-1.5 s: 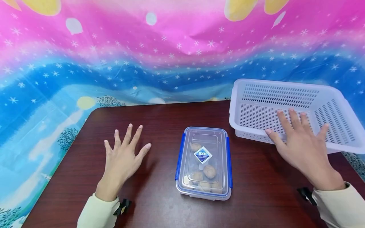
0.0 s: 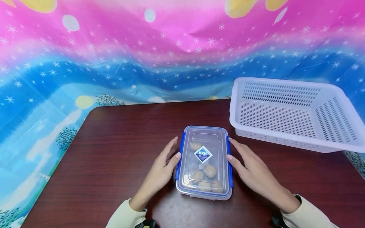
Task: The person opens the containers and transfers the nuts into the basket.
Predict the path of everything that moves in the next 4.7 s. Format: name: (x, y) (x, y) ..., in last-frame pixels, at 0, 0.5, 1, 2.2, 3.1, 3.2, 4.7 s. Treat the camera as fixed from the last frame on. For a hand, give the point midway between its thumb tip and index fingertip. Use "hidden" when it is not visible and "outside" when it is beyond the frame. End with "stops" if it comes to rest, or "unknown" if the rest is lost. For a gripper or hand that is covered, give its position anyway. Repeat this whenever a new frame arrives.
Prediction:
left hand: (181, 146) (187, 145) (188, 145) (188, 145) (183, 144) (184, 144) (189, 145)

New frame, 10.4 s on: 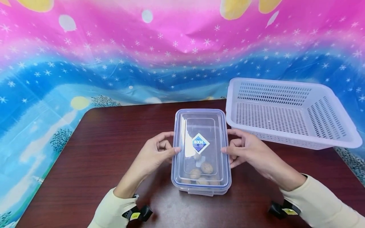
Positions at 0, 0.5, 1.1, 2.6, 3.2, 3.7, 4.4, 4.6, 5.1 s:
clear plastic lid with blue rim: (201, 148) (201, 135) (207, 135) (175, 137) (141, 131) (138, 136) (138, 139) stops
left hand: (180, 142) (178, 136) (177, 137) (156, 130) (126, 126) (124, 133) (124, 136) (124, 135) (147, 130)
right hand: (224, 140) (227, 140) (230, 135) (204, 125) (168, 120) (160, 127) (159, 131) (159, 129) (171, 121)

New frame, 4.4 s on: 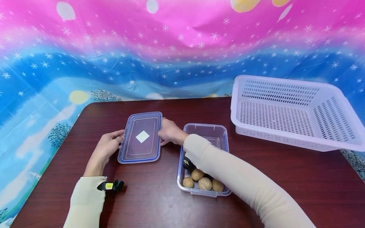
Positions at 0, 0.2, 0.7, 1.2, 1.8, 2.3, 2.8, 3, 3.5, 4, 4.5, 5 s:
walnut: (189, 182) (189, 182) (189, 182) (189, 182) (189, 182) (189, 182) (190, 182) (190, 181) (202, 151) (230, 116) (248, 95) (251, 88)
left hand: (125, 133) (124, 132) (149, 128) (184, 152) (194, 167) stops
right hand: (161, 129) (162, 127) (174, 120) (196, 140) (191, 179) (193, 186) (193, 185) (193, 184) (203, 151) (231, 117) (249, 93) (253, 86)

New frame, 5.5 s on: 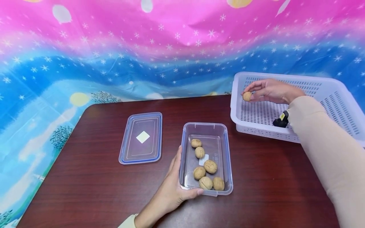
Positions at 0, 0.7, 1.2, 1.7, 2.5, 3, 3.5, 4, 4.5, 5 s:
walnut: (248, 96) (245, 107) (244, 109) stops
right hand: (250, 96) (245, 107) (245, 108) (248, 106) (259, 95) (262, 97) (258, 107) (238, 119) (219, 130) (207, 135)

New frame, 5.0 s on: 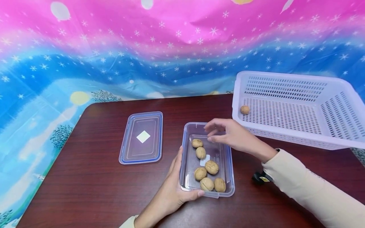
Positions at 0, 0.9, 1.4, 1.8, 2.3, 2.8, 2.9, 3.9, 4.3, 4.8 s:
walnut: (197, 143) (197, 143) (197, 143) (197, 143) (197, 140) (196, 140) (197, 138) (227, 109) (246, 87) (260, 77)
right hand: (208, 135) (194, 142) (195, 143) (196, 144) (195, 141) (195, 140) (196, 140) (226, 109) (248, 85) (263, 74)

